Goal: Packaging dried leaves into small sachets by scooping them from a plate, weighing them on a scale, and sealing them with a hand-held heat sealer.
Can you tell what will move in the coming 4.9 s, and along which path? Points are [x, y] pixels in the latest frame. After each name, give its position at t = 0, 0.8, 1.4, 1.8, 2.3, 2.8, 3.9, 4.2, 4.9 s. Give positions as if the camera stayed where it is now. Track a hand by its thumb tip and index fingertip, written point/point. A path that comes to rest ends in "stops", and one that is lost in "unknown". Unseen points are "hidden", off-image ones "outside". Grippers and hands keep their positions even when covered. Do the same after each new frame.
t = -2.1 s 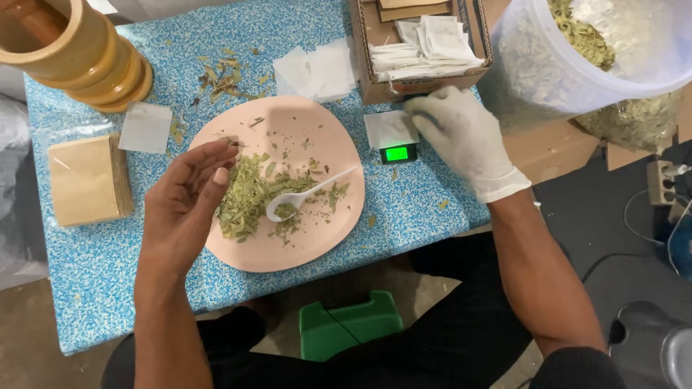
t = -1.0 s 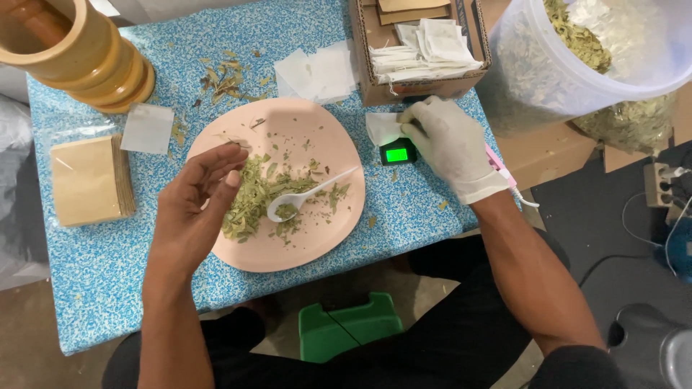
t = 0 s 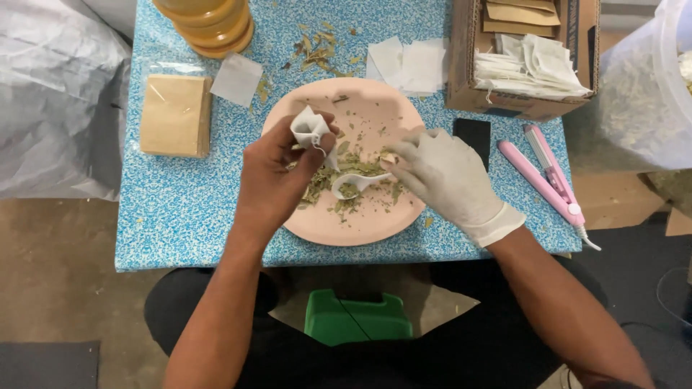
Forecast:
white filled tea sachet with string: [310, 130] [343, 161] [340, 166] [336, 152] [351, 159] [364, 152] [381, 159] [385, 156] [467, 134]
white plastic spoon: [363, 182] [408, 128] [367, 135] [390, 116] [380, 178] stops
left hand: [331, 144]/[329, 121] [344, 174]/[342, 142] [348, 176]/[345, 135] [339, 168]/[331, 117] [355, 169]/[352, 121] [368, 188]/[356, 114] [364, 175]/[371, 136] [375, 173]/[380, 135] [330, 150]/[317, 94]
right hand: [392, 171]/[388, 149] [452, 115]/[446, 107] [446, 99]/[422, 116] [422, 114]/[430, 107] [387, 188]/[404, 136] [392, 157]/[388, 147] [392, 162]/[402, 152] [405, 178]/[411, 172] [509, 123]/[506, 112]

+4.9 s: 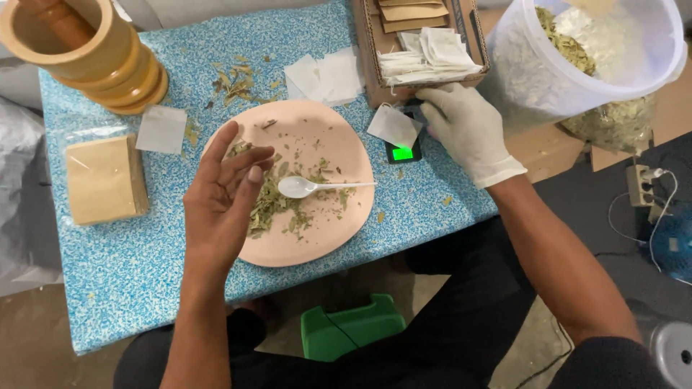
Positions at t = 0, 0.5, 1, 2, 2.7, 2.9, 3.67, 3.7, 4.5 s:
white filled tea sachet with string: [394, 126] [394, 126] [394, 126] [390, 121] [309, 176] [310, 172] [324, 174] [322, 175] [311, 179]
pink hand-held heat sealer: [468, 145] [468, 145] [468, 145] [468, 145] [468, 145] [468, 145] [384, 168] [377, 169] [318, 158]
left hand: [256, 174]/[230, 125] [215, 160]/[191, 121] [117, 162]/[97, 136] [183, 156]/[179, 137] [286, 179]/[296, 172] [291, 177]/[296, 165] [310, 187]/[298, 143] [310, 187]/[297, 143] [300, 183]/[285, 140]
right hand: [425, 107]/[421, 98] [436, 117]/[431, 107] [430, 117]/[423, 113] [410, 128]/[409, 133] [425, 128]/[423, 108] [453, 140]/[473, 105] [386, 185]/[368, 159] [377, 186]/[360, 161] [315, 171]/[307, 142]

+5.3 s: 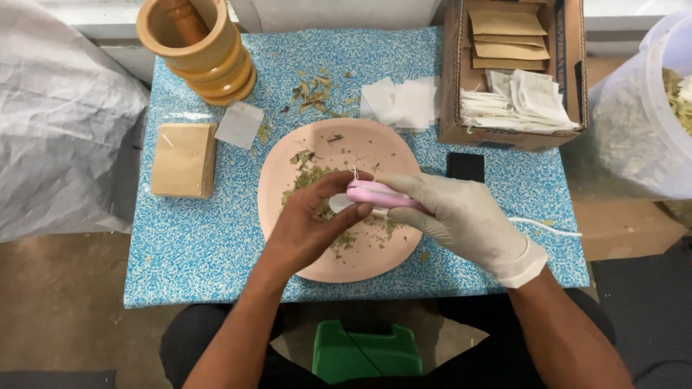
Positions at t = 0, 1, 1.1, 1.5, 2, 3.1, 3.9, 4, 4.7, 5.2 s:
white filled tea sachet with string: [370, 205] [361, 196] [362, 195] [365, 193] [364, 191] [364, 201] [365, 203] [366, 204] [365, 196] [364, 196]
pink hand-held heat sealer: [388, 196] [381, 179] [381, 178] [383, 178] [377, 177] [377, 189] [375, 192] [375, 192] [377, 186] [376, 186]
left hand: [374, 210]/[369, 179] [371, 201]/[366, 166] [368, 198]/[365, 159] [365, 199]/[369, 190] [364, 196]/[366, 187] [367, 198]/[366, 191] [366, 194]/[361, 192] [368, 198]/[360, 190] [365, 194]/[356, 186] [364, 191]/[357, 185]
right hand: [382, 214]/[371, 173] [392, 201]/[382, 164] [391, 198]/[383, 161] [392, 194]/[380, 171] [393, 196]/[383, 178] [373, 201]/[370, 169] [371, 201]/[367, 172] [373, 201]/[369, 173] [381, 197]/[384, 164] [381, 195]/[384, 156]

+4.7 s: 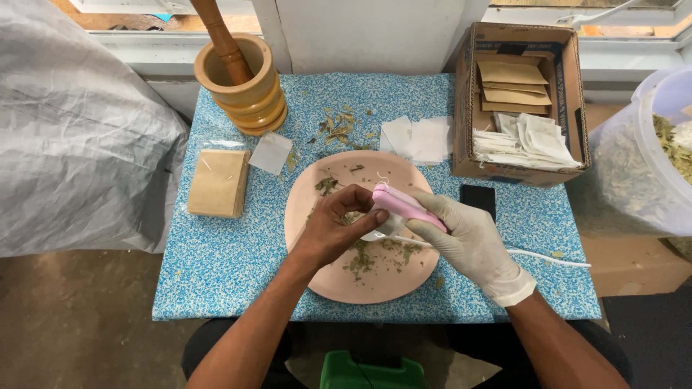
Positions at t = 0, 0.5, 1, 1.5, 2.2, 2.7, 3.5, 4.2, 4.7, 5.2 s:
right hand: [405, 222]/[406, 192] [404, 220]/[407, 185] [405, 219]/[408, 183] [403, 223]/[404, 188] [411, 221]/[403, 202] [412, 223]/[403, 208] [414, 219]/[407, 201] [410, 218]/[415, 186] stops

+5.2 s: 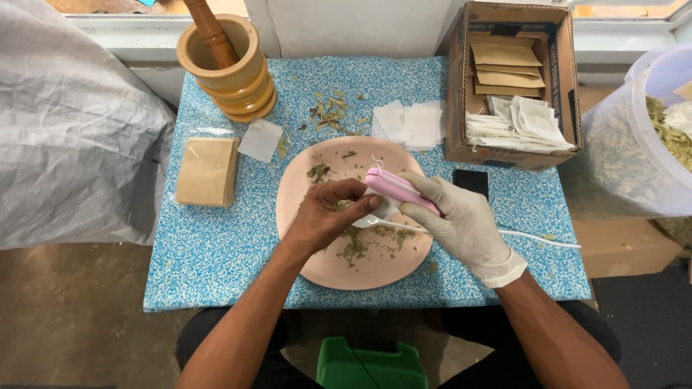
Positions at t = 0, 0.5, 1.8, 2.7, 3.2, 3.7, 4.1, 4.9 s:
white filled tea sachet with string: [382, 204] [381, 204] [379, 212] [374, 188] [369, 187] [368, 184] [372, 191] [387, 219]
pink hand-held heat sealer: [403, 191] [403, 191] [397, 197] [439, 200] [526, 204] [529, 209] [535, 225] [535, 225]
left hand: [384, 202]/[381, 201] [382, 202]/[376, 194] [381, 199]/[380, 196] [369, 187]/[371, 184] [357, 187]/[364, 180] [354, 185]/[359, 179] [360, 193]/[362, 188] [377, 216]/[380, 211]
right hand: [402, 205]/[405, 169] [403, 205]/[406, 169] [399, 208]/[398, 181] [432, 208]/[433, 175] [522, 211]/[532, 190] [519, 220]/[543, 199] [524, 198]/[549, 211] [380, 220]/[371, 197]

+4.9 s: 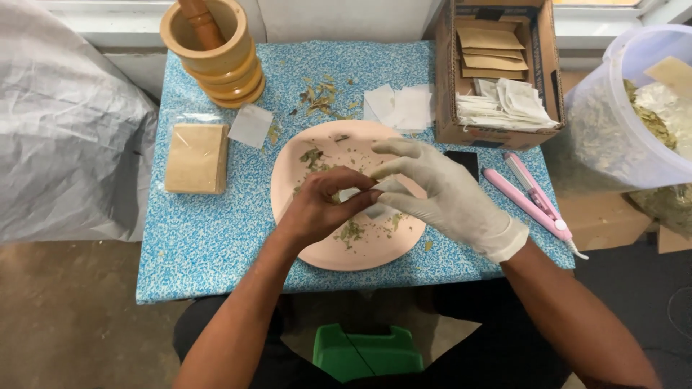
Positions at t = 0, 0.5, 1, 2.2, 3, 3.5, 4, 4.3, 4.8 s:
white filled tea sachet with string: [386, 198] [386, 195] [524, 90] hidden hidden hidden hidden hidden hidden
empty white tea sachet: hidden hidden hidden [407, 104] [420, 71] [424, 75] [429, 34] [372, 145] [305, 133]
empty white tea sachet: hidden hidden hidden hidden [407, 110] [401, 114] [399, 132] stops
left hand: [376, 196]/[378, 191] [378, 193]/[378, 183] [337, 154]/[345, 149] [291, 163]/[295, 132] [314, 163]/[313, 133] [334, 158]/[338, 137] [346, 163]/[350, 143] [359, 161]/[346, 119] [294, 135]/[298, 133]
right hand: [380, 199]/[370, 177] [384, 190]/[386, 187] [546, 77]/[531, 78] [429, 109]/[424, 120] [425, 79]/[431, 82] [425, 61]/[435, 63] [437, 24]/[439, 25] [380, 133]/[379, 130] [392, 146]/[387, 120]

